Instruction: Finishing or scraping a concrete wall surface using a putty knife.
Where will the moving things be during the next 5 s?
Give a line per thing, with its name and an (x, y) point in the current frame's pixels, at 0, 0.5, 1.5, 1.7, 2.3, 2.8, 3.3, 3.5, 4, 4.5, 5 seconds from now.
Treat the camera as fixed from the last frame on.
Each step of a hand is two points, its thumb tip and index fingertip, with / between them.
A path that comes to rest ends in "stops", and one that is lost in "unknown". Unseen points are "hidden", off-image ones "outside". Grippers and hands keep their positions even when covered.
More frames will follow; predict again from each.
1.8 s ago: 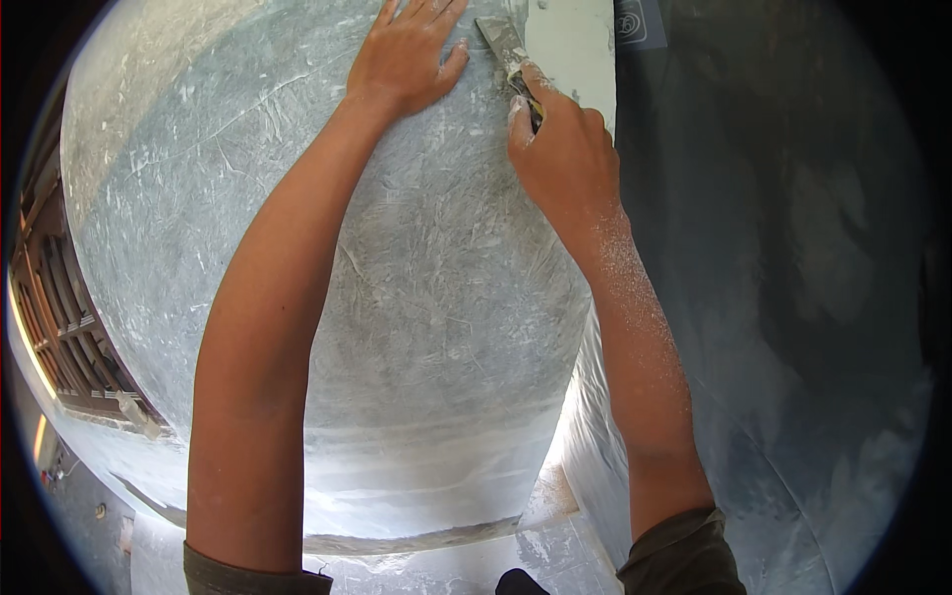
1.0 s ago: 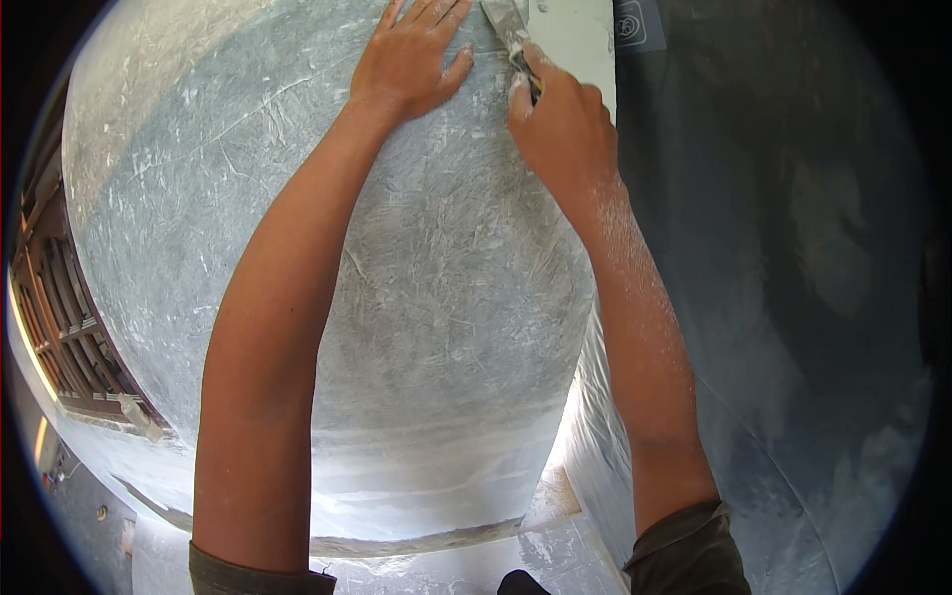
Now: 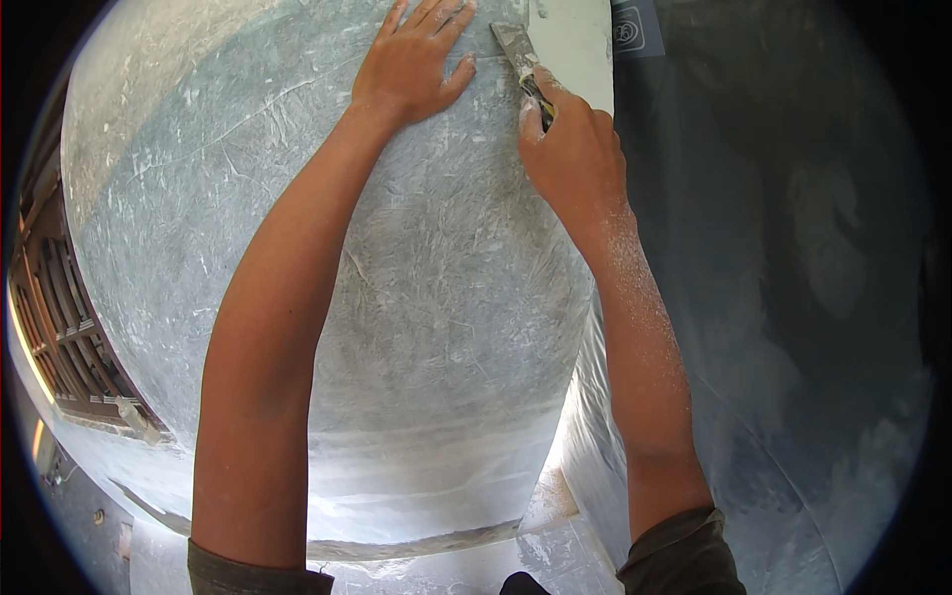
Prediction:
metal putty knife with black and yellow handle: (527, 71) (536, 43) (531, 45) (530, 54) (536, 26) (521, 48) (519, 49) (527, 39) (529, 47) (542, 17) (534, 37)
right hand: (534, 105)/(543, 72) (542, 83)/(550, 54) (539, 79)/(547, 54) (539, 83)/(548, 57) (537, 61)/(545, 35) (527, 69)/(537, 46) (526, 73)/(535, 50) (532, 67)/(540, 42) (539, 72)/(546, 50) (547, 48)/(554, 27) (545, 59)/(550, 38)

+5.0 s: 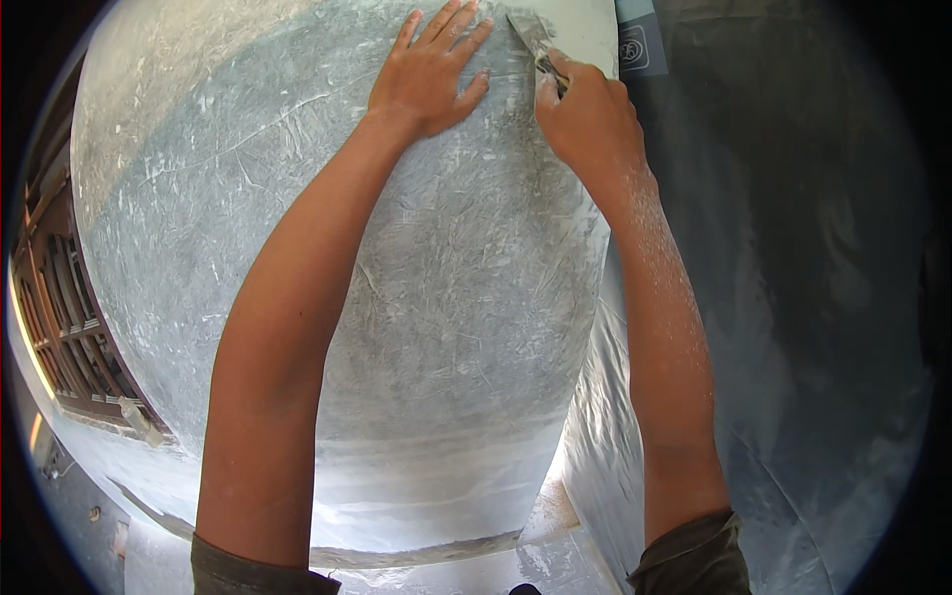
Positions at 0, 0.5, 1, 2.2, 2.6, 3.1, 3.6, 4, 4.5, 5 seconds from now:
metal putty knife with black and yellow handle: (541, 57) (544, 40) (548, 29) (541, 56) (538, 63) (543, 12) (536, 10) (546, 7) (539, 31) (536, 45)
right hand: (552, 79)/(557, 58) (550, 65)/(556, 45) (553, 59)/(562, 38) (551, 71)/(554, 49) (551, 82)/(549, 58) (557, 40)/(558, 22) (549, 36)/(549, 20) (555, 37)/(556, 23) (550, 48)/(551, 34) (543, 60)/(546, 48)

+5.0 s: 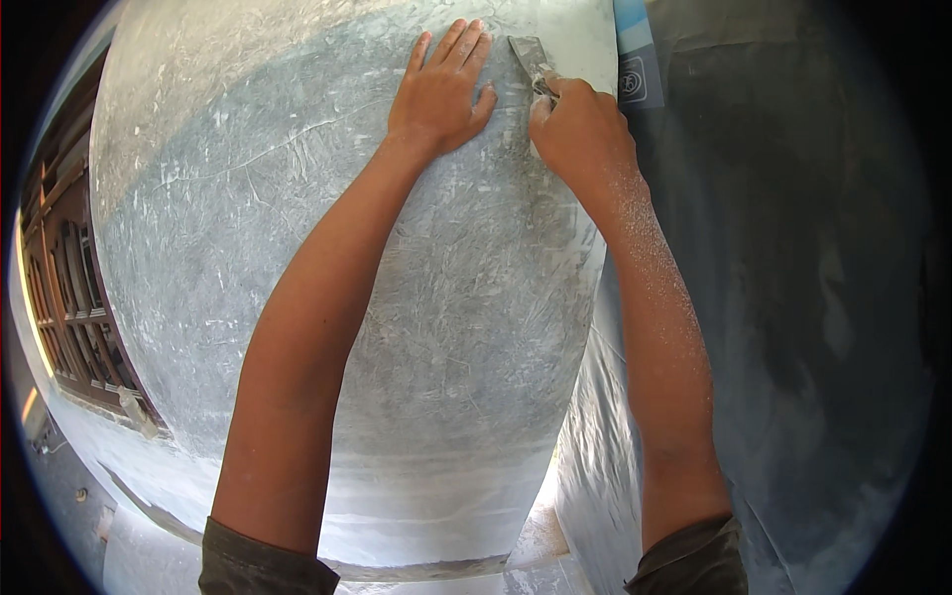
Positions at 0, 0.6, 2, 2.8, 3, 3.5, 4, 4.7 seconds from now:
metal putty knife with black and yellow handle: (538, 77) (548, 21) (549, 26) (544, 44) (538, 90) (547, 41) (540, 53) (545, 26)
right hand: (544, 93)/(549, 81) (551, 48)/(557, 31) (549, 50)/(558, 34) (543, 67)/(555, 51) (541, 106)/(551, 81) (550, 70)/(557, 48) (546, 82)/(551, 59) (546, 52)/(556, 36)

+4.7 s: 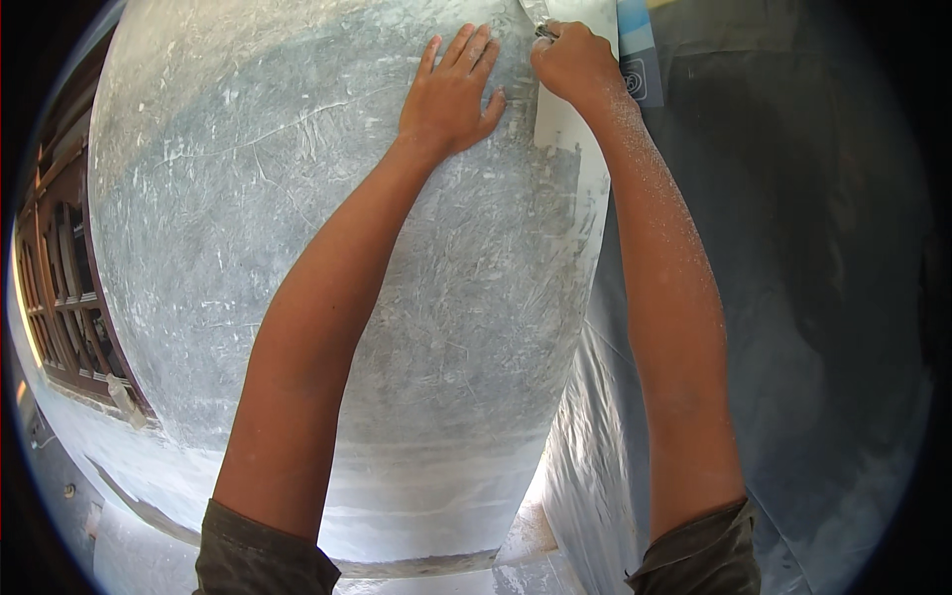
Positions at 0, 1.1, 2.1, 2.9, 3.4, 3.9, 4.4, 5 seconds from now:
metal putty knife with black and yellow handle: (540, 24) (548, 18) outside outside outside (545, 32) (521, 83) (537, 97)
right hand: (540, 49)/(550, 34) (543, 41)/(552, 31) (547, 22)/(552, 9) (549, 6)/outside (558, 12)/outside (546, 54)/(555, 34) (525, 102)/(534, 77) (534, 135)/(545, 110)

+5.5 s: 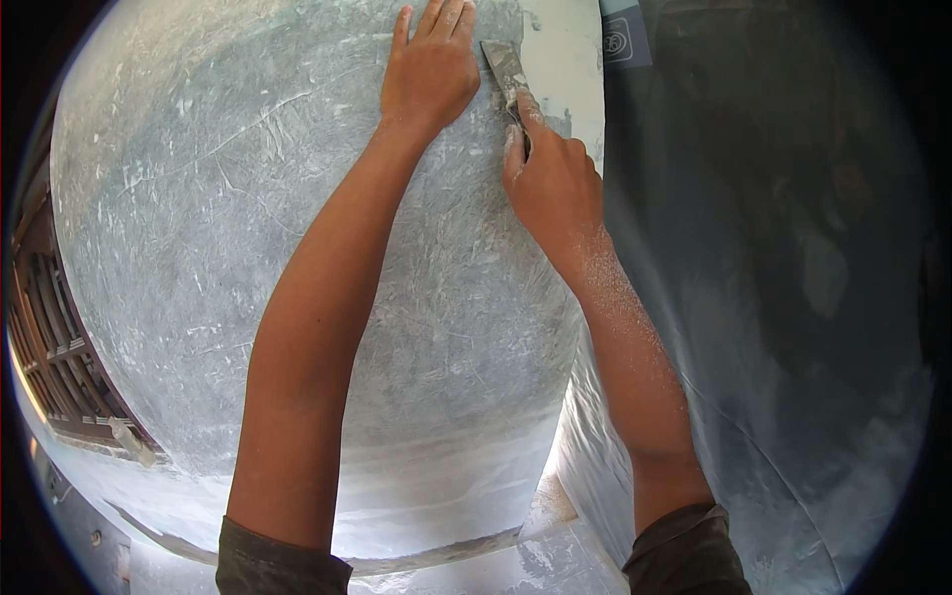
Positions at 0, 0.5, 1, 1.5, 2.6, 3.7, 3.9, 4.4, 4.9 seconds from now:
metal putty knife with black and yellow handle: (515, 92) (504, 135) (526, 204) (540, 177) (540, 170) (535, 184) (541, 145) (531, 182) (534, 173)
left hand: (456, 46)/(456, 7) (461, 54)/(456, 16) (475, 132)/(472, 85) (474, 141)/(471, 92) stops
right hand: (514, 151)/(523, 110) (508, 184)/(518, 137) (525, 243)/(534, 196) (538, 221)/(541, 183) (540, 214)/(545, 175) (535, 219)/(540, 181) (539, 194)/(543, 158) (532, 219)/(537, 180) (534, 209)/(539, 172)

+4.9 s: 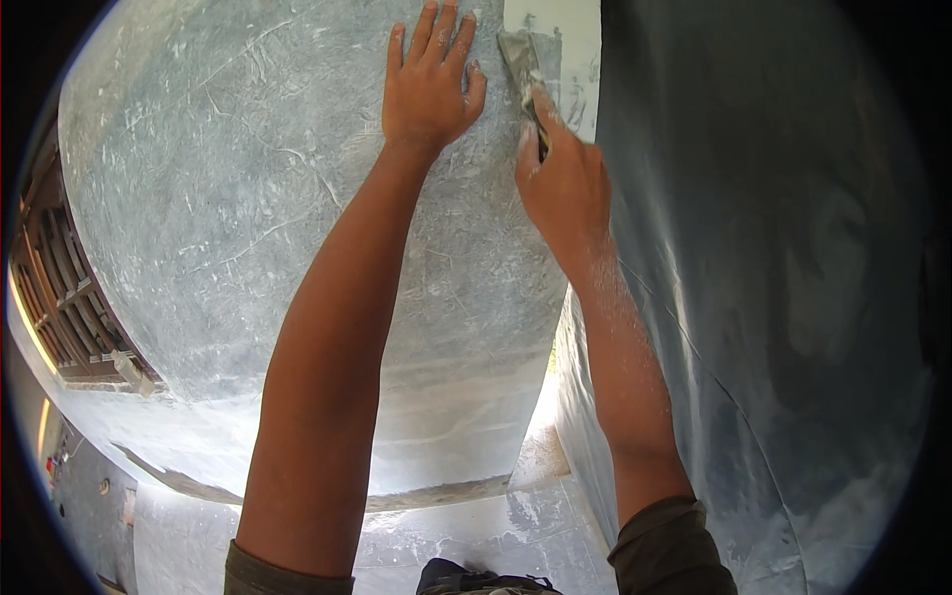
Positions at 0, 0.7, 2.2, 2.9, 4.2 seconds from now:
metal putty knife with black and yellow handle: (530, 89) (532, 89) (527, 79) (527, 81) (532, 54)
left hand: (465, 67)/(460, 18) (472, 66)/(472, 17) (480, 70)/(481, 20) stops
right hand: (527, 126)/(536, 90) (528, 126)/(538, 87) (524, 121)/(535, 80) (525, 124)/(537, 80) (530, 98)/(539, 62)

